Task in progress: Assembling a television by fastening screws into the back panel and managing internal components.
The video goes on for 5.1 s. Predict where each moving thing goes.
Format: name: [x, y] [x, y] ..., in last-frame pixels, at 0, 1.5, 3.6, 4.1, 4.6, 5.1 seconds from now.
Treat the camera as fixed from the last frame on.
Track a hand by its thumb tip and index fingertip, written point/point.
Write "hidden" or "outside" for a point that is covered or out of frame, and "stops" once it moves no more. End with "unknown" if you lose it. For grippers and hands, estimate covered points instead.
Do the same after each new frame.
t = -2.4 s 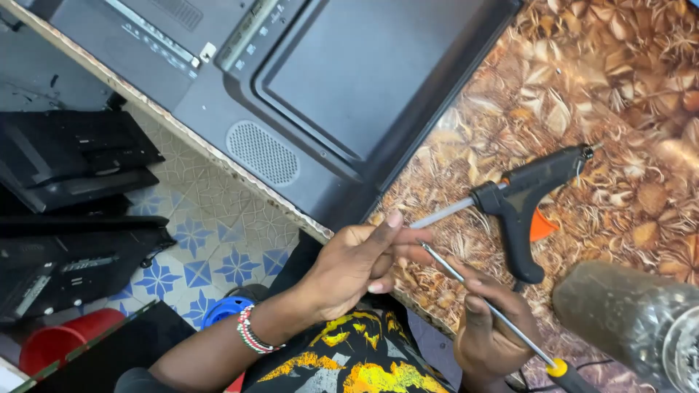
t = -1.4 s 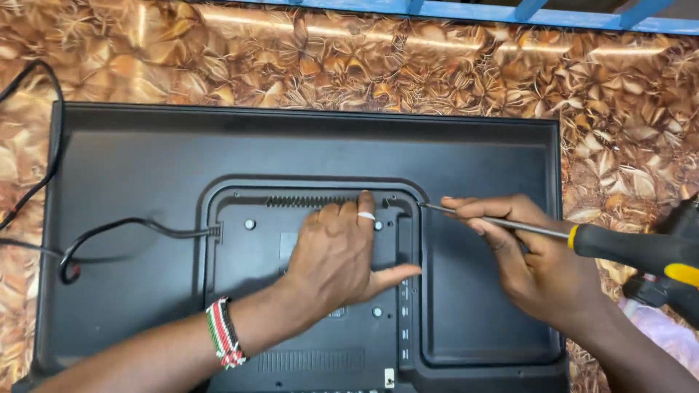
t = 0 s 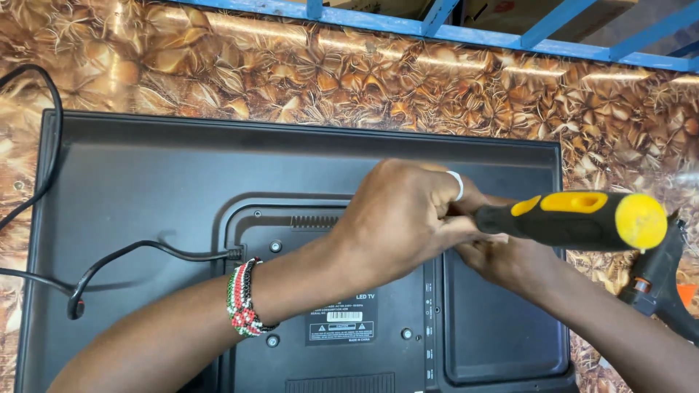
black and yellow screwdriver: [524, 218] [507, 198] hidden hidden [511, 198] [494, 192]
left hand: [499, 233]/[501, 211] [439, 224]/[411, 236] [171, 223]/[197, 244] [176, 241]/[199, 247] [193, 254]/[199, 285] [178, 237]/[204, 287]
right hand: [451, 237]/[453, 227] [519, 202]/[654, 214] unknown

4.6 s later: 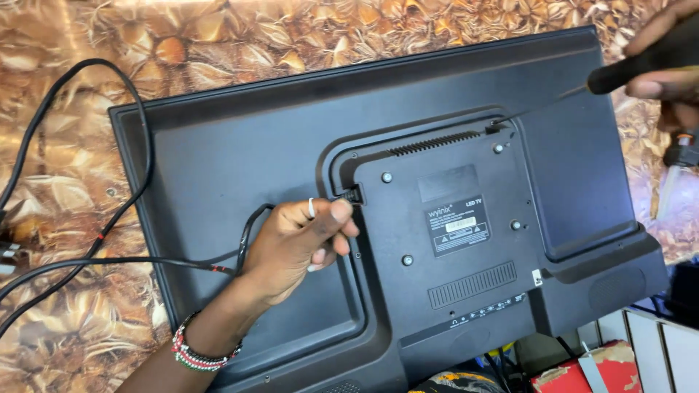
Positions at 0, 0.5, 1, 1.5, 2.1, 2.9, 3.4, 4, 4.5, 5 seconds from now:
black and yellow screwdriver: [606, 80] [617, 68] [562, 214] [545, 216] [505, 247] outside outside outside outside outside
small screw: hidden hidden [357, 223] [361, 236] [339, 238] hidden hidden hidden hidden hidden
left hand: [344, 206]/[349, 235] [332, 191]/[360, 233] [355, 228]/[365, 252] [354, 237]/[349, 267] [340, 208]/[340, 237] [294, 224]/[292, 230] [389, 301]/[398, 278] [605, 101]/[608, 111] [621, 105]/[611, 101] outside
right hand: [630, 84]/[629, 56] [538, 83]/[537, 133] [475, 212]/[443, 216] [466, 217]/[438, 225] [427, 243]/[408, 233] outside/[654, 359] outside/[681, 387] outside outside outside

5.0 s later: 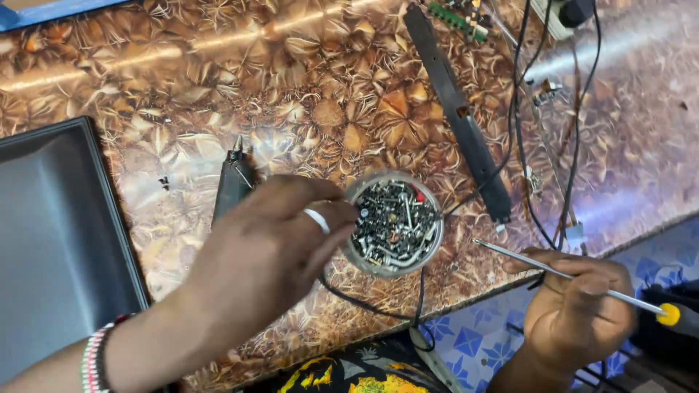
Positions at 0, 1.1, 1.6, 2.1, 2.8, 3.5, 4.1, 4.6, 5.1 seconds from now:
black and yellow screwdriver: [623, 297] [549, 197] [548, 192] [562, 288] outside outside outside outside outside
small screw: hidden hidden hidden [428, 303] outside outside outside outside outside
left hand: [355, 235]/[352, 222] [414, 217]/[402, 205] [410, 191]/[402, 200] [410, 293]/[419, 294] outside outside outside outside outside
right hand: [596, 281]/[564, 273] [569, 186]/[541, 192] [563, 183]/[539, 187] [544, 279]/[494, 265] outside outside outside outside outside

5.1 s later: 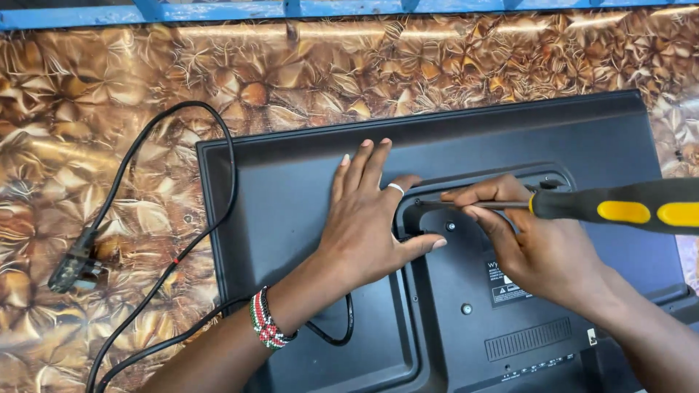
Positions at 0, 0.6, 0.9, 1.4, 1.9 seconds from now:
black and yellow screwdriver: [557, 205] [548, 189] [540, 164] [559, 157] [544, 163]
left hand: [442, 241]/[418, 179] [441, 244]/[417, 197] [442, 220]/[434, 179] [453, 205]/[452, 198] [475, 211]/[423, 222]
right hand: [475, 216]/[460, 202] [463, 211]/[457, 196] [443, 201]/[454, 191] unknown

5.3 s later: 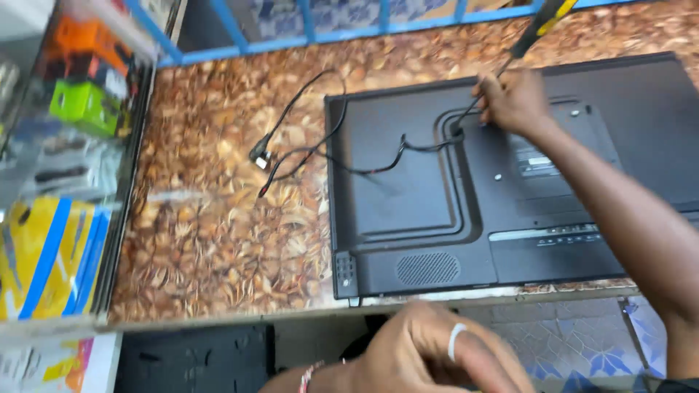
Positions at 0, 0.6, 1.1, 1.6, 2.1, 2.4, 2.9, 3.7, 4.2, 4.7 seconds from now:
black and yellow screwdriver: [518, 51] outside outside outside outside outside outside outside outside outside
right hand: [479, 72]/[475, 98] outside outside outside outside outside outside outside outside outside

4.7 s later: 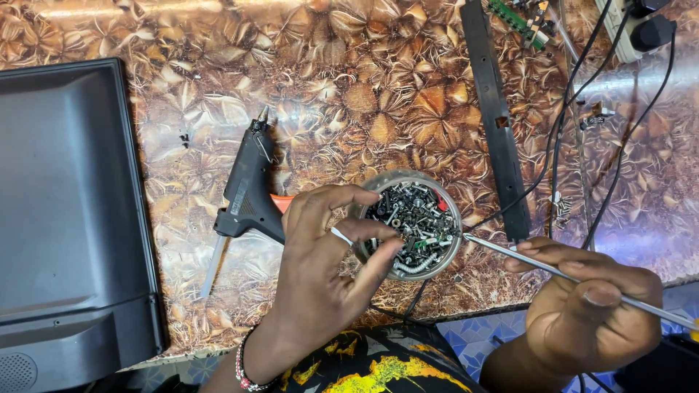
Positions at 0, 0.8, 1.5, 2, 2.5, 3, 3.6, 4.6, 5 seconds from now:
black and yellow screwdriver: [601, 291] [581, 275] [575, 277] [579, 279] [576, 302] [575, 312] [576, 303] stops
left hand: [399, 248]/[389, 230] [413, 287]/[391, 209] [402, 290]/[395, 218] [412, 308]/[420, 253] [418, 294]/[416, 232] [424, 278]/[418, 243] [415, 299]/[387, 279] [331, 266]/[348, 283] [382, 282]/[398, 278]
right hand: [600, 280]/[574, 270] [593, 270]/[565, 262] [596, 273]/[571, 266] [600, 276]/[574, 266] [576, 297]/[564, 292] [543, 289]/[521, 280] [596, 306]/[574, 290] [577, 296]/[556, 281] [538, 282]/[520, 278]

